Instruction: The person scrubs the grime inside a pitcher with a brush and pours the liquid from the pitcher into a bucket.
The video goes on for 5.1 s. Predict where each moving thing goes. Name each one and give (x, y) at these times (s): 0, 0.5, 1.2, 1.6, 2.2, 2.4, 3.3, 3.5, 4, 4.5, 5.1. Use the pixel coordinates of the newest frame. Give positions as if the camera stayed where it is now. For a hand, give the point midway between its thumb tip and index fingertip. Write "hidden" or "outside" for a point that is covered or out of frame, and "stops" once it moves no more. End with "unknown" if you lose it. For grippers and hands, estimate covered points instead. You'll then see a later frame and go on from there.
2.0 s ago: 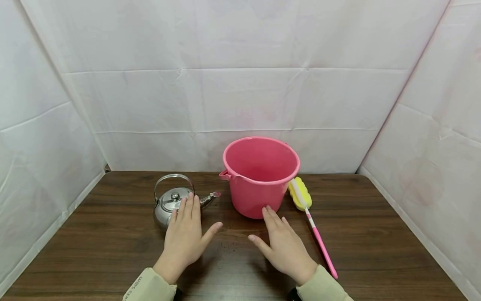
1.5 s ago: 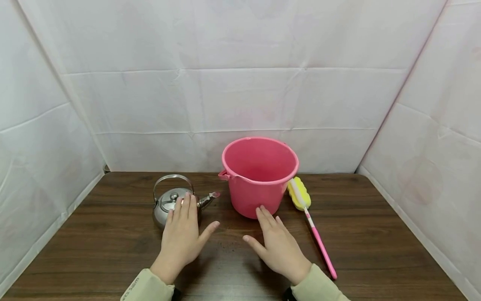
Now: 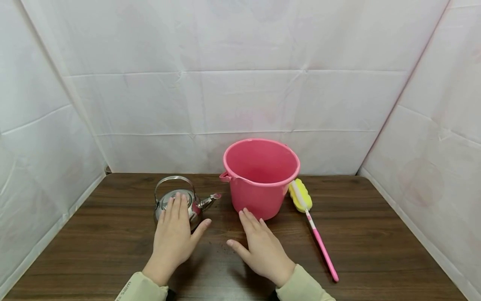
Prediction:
right hand: (236, 223) (232, 225) (228, 225) (224, 225) (217, 227) (215, 227) unknown

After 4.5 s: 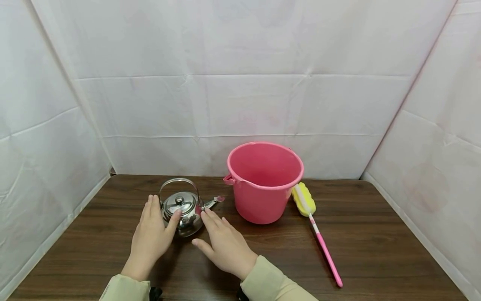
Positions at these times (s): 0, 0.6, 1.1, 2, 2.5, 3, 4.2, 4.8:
left hand: (173, 200) (168, 196) (165, 194) stops

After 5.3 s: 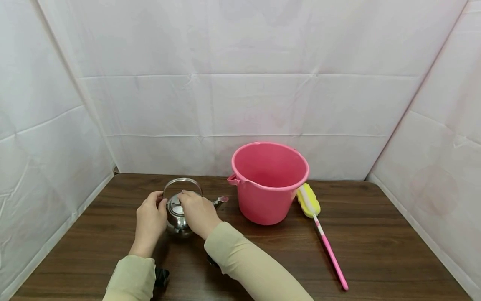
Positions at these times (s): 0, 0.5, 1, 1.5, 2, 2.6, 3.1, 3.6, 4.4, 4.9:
round steel teapot lid: (183, 203) (183, 203) (182, 202) (182, 203) (182, 204) (182, 207) (182, 210) (183, 213) (190, 214) (193, 215)
right hand: (184, 196) (185, 196) (183, 195) (184, 195) (183, 198) (183, 202) (184, 204) (186, 208) (193, 209) (196, 210)

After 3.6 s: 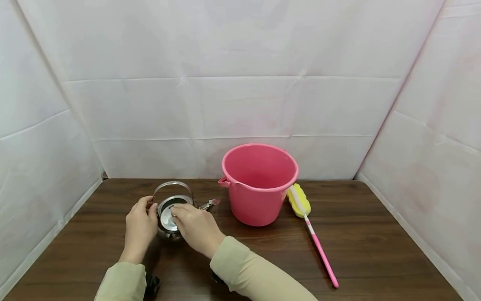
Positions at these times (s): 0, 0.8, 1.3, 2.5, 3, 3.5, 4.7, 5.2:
round steel teapot lid: (173, 217) (180, 217) (183, 219) (196, 223) (200, 224) (204, 225) (214, 226) (219, 228)
right hand: (176, 212) (184, 212) (187, 214) (199, 217) (203, 218) (206, 219) (216, 221) (220, 221)

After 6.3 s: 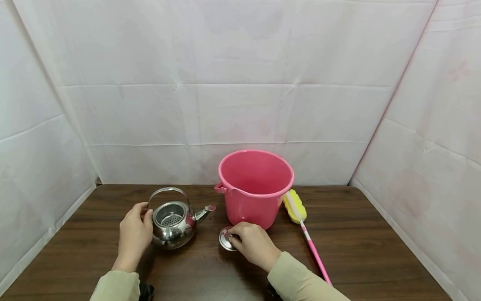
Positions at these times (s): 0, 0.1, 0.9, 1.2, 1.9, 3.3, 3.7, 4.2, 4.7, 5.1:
round steel teapot lid: (230, 238) (231, 238) (234, 239) (236, 240) (240, 240) (247, 243) (250, 244) (254, 245) (257, 247) (258, 247)
right hand: (232, 232) (232, 232) (236, 232) (238, 232) (241, 234) (249, 236) (251, 237) (256, 238) (260, 241) (260, 242)

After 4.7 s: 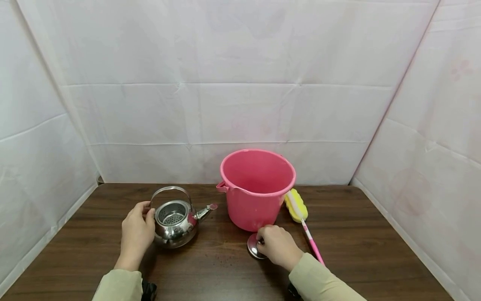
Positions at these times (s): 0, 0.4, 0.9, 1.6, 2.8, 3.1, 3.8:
right hand: (261, 240) (262, 241) (262, 241) (246, 235) (241, 235) (240, 235) (235, 236)

